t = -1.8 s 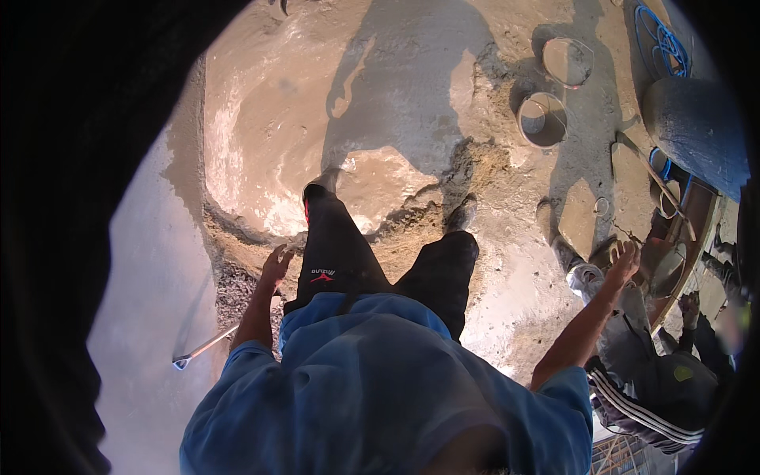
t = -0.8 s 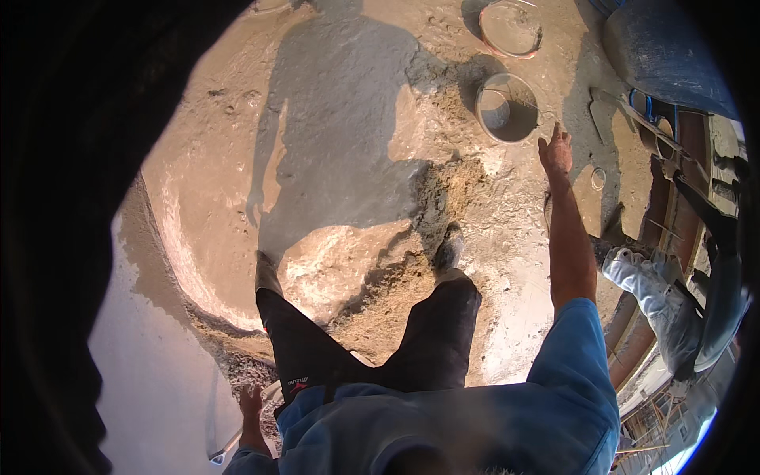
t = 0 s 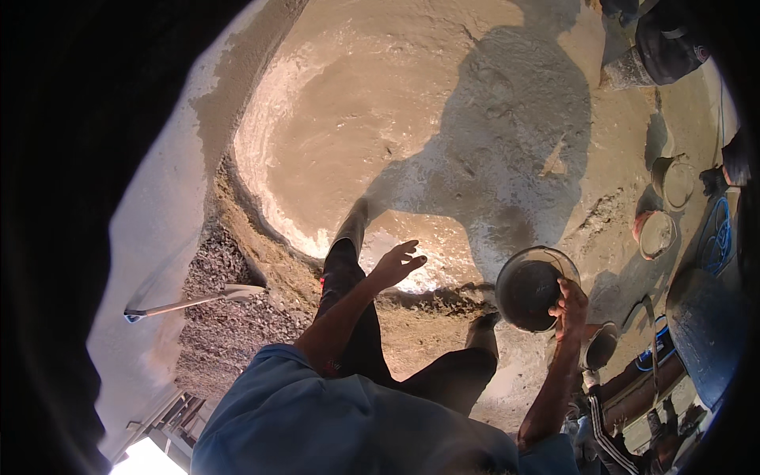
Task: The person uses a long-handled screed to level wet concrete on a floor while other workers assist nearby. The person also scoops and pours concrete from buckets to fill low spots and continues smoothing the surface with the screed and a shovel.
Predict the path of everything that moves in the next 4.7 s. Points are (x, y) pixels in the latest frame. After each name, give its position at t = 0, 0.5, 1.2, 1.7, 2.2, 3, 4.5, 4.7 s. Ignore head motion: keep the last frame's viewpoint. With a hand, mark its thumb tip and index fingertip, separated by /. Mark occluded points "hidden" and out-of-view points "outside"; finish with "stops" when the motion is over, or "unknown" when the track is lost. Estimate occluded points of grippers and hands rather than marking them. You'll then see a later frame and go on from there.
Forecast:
orange bucket with wire handle: (537, 289) (321, 100) (340, 93) (374, 116) (409, 161) (556, 341) (566, 365) (566, 365)
left hand: (421, 257)/(412, 239) (313, 127)/(306, 119) (338, 93)/(330, 78) (381, 123)/(375, 109) (325, 179)/(326, 177) (323, 201)/(318, 194) (360, 447)/(352, 439) (359, 437)/(349, 428)
right hand: (564, 282)/(561, 283) (349, 85)/(345, 89) (387, 108)/(383, 112) (421, 137)/(417, 139) (440, 186)/(438, 192) (555, 352)/(551, 350) (587, 356)/(587, 350) (598, 376)/(599, 368)

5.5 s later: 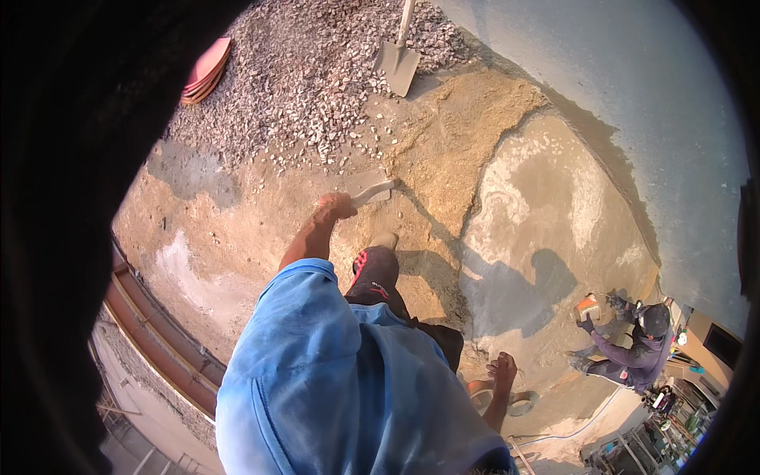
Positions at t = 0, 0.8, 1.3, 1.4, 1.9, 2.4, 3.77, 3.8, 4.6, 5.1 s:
hoe with muddy wooden handle: (369, 194) (274, 137) (260, 75) (257, 71) (272, 76) stops
shovel with blue D-grip: (404, 33) (404, 33) (427, 7) (431, 13) (471, 53) (359, 160) (331, 187) (331, 187) (407, 220) (465, 263)
left hand: (355, 212)/(345, 209) (243, 120)/(241, 137) (236, 56)/(228, 66) (231, 51)/(223, 59) (234, 86)/(223, 93) (226, 225)/(255, 222) (265, 263)/(276, 265) (266, 263)/(277, 266) (279, 211)/(284, 225) (352, 183)/(352, 186)
right hand: (501, 356)/(500, 353) (479, 96)/(486, 90) outside outside (457, 38)/(461, 38) (318, 123)/(324, 130) (312, 153)/(319, 155) (312, 156)/(320, 157) (429, 185)/(431, 189) (507, 240)/(508, 248)

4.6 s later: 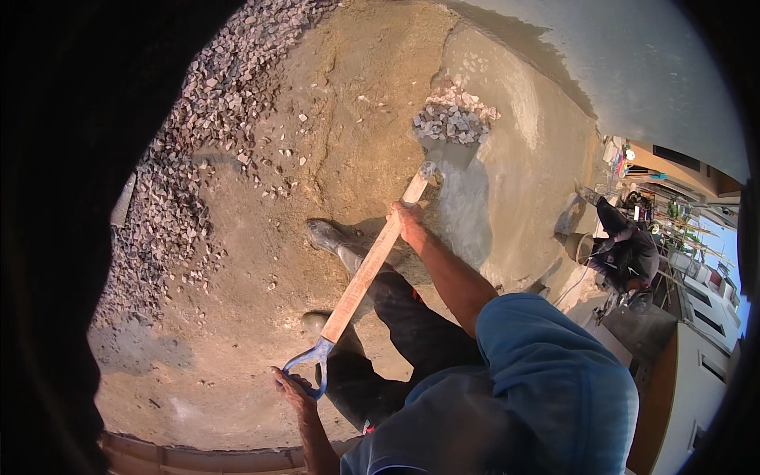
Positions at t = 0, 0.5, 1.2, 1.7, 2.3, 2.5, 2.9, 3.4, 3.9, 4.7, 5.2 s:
shovel with blue D-grip: (382, 246) (482, 256) (275, 339) (241, 246) (260, 240) (308, 212) (447, 152) (395, 242) (289, 372) (285, 362) (225, 310)
left hand: (275, 369)/(291, 374) (356, 321)/(345, 309) outside (267, 396)/(286, 389) (239, 406)/(257, 404) (228, 393)/(251, 396) (335, 255)/(346, 260) (259, 364)/(262, 354) outside (356, 471)/(370, 468) (289, 402)/(300, 396)
right hand: (392, 203)/(395, 205) (504, 215)/(505, 219) (271, 332)/(277, 325) (235, 200)/(244, 197) (253, 221)/(258, 221) (307, 200)/(313, 200) (472, 127)/(476, 134) (430, 192)/(431, 198) (277, 361)/(282, 356) (273, 356)/(278, 353) (207, 272)/(212, 266)

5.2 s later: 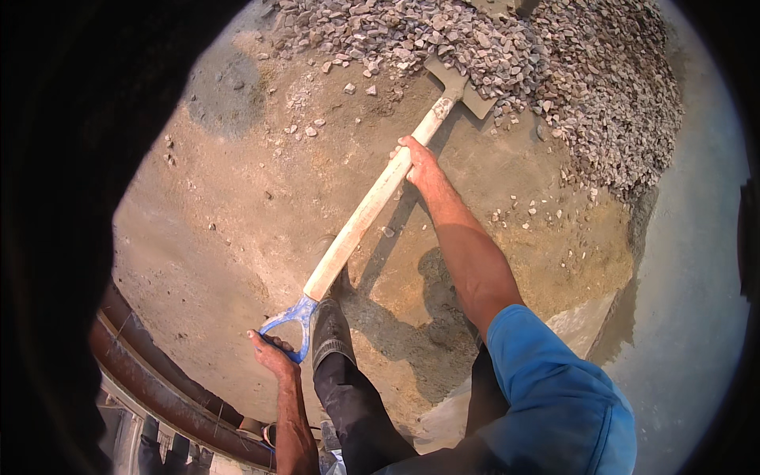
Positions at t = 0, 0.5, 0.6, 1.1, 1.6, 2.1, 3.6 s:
shovel with blue D-grip: (381, 194) (414, 241) (439, 265) (512, 390) (515, 405) (446, 275) (487, 307)
left hand: (248, 334)/(269, 344) (190, 369)/(214, 378) (186, 367)/(210, 381) (470, 382)/(445, 376) (565, 419)/(533, 391) (127, 418)/(158, 437) (228, 193)/(215, 233)
right hand: (399, 138)/(402, 142) (429, 217)/(425, 217) (452, 242)/(448, 244) (510, 367)/(504, 369) (498, 382)/(490, 382) (467, 241)/(459, 246) (504, 294)/(495, 290)

